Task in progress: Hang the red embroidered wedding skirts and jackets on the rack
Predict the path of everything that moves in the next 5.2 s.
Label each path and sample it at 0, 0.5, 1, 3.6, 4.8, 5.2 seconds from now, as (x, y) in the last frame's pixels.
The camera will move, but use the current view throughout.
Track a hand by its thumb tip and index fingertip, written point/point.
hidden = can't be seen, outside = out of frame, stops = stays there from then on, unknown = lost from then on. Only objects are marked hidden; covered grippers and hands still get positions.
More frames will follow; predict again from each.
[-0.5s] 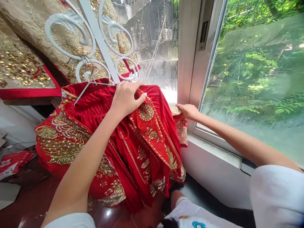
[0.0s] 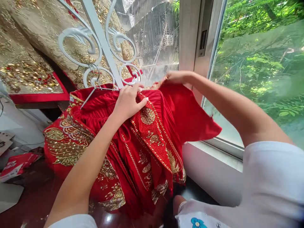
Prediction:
red jacket with gold phoenix embroidery: (107, 142) (108, 135) (104, 145) outside (104, 154) (110, 139)
red embroidered skirt: (135, 152) (135, 159) (129, 161) outside (148, 159) (145, 150)
white wire hanger: (95, 87) (95, 87) (95, 87) (47, 194) (64, 94) (93, 83)
left hand: (147, 98)/(146, 90) (148, 97)/(146, 93) (140, 110)/(143, 101) (46, 227)/(69, 203) (65, 106)/(61, 106) unknown
right hand: (163, 84)/(164, 87) (166, 64)/(161, 66) (151, 99)/(152, 100) unknown

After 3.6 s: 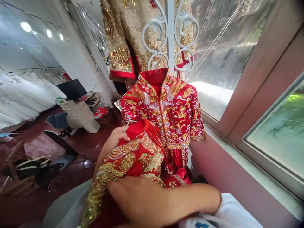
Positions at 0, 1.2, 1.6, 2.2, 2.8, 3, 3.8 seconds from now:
red jacket with gold phoenix embroidery: (133, 166) (151, 119) (156, 111) (156, 116) (157, 117) (152, 120) (152, 117)
red embroidered skirt: (173, 184) (179, 137) (178, 129) (170, 130) (166, 136) (159, 142) (178, 135)
white wire hanger: (127, 125) (137, 72) (155, 66) (154, 70) stops
left hand: (126, 139)/(133, 135) (135, 81)/(134, 81) unknown
right hand: (101, 221)/(106, 190) (168, 73)/(174, 72) (184, 70)/(191, 73) (184, 94)/(188, 95) (162, 166)/(160, 160) (153, 182)/(150, 172) (183, 141)/(186, 145)

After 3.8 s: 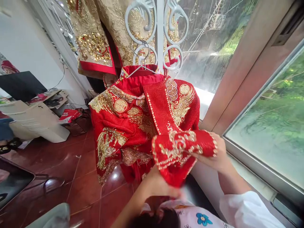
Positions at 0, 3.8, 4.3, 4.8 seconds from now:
red jacket with gold phoenix embroidery: (143, 124) hidden (148, 129) (147, 129)
red embroidered skirt: (173, 142) hidden hidden (147, 183)

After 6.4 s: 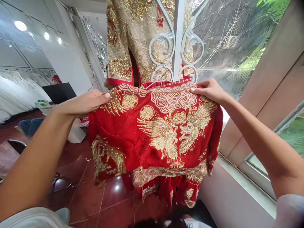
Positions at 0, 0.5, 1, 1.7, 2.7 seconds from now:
red jacket with gold phoenix embroidery: (157, 132) (163, 137) (161, 139) (159, 131) (168, 142)
red embroidered skirt: (164, 190) (168, 196) (171, 188) (162, 182) (179, 206)

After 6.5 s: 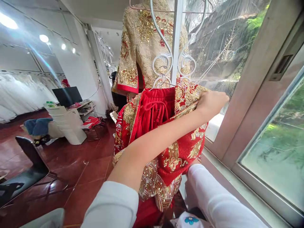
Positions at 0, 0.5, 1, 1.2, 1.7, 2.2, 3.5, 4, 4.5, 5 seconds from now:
red jacket with gold phoenix embroidery: hidden (165, 145) (170, 132) (168, 129) (169, 134) (165, 133) (160, 135) (160, 130) (158, 132) (157, 127)

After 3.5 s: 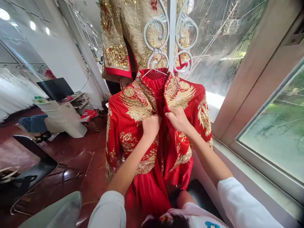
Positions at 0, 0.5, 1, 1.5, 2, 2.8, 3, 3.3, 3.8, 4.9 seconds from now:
red jacket with gold phoenix embroidery: (159, 120) (159, 115) (157, 117) (156, 114) (157, 113) (157, 112) (157, 113) (156, 113) (156, 110) (156, 110)
left hand: (155, 118)/(155, 121) (153, 125)/(151, 124) (157, 136)/(157, 135) (148, 164)/(150, 168) (154, 171)/(154, 169) (160, 163)/(161, 165) (160, 163)/(160, 163) (163, 165)/(161, 162) (164, 163)/(164, 160) (164, 164)/(164, 160)
right hand: (167, 113)/(171, 117) (160, 121)/(162, 122) (155, 128)/(155, 130) (174, 160)/(178, 160) (174, 166)/(175, 162) (171, 166)/(174, 158) (171, 167)/(173, 159) (170, 168)/(172, 161) (171, 167)/(173, 161) (169, 166)/(172, 160)

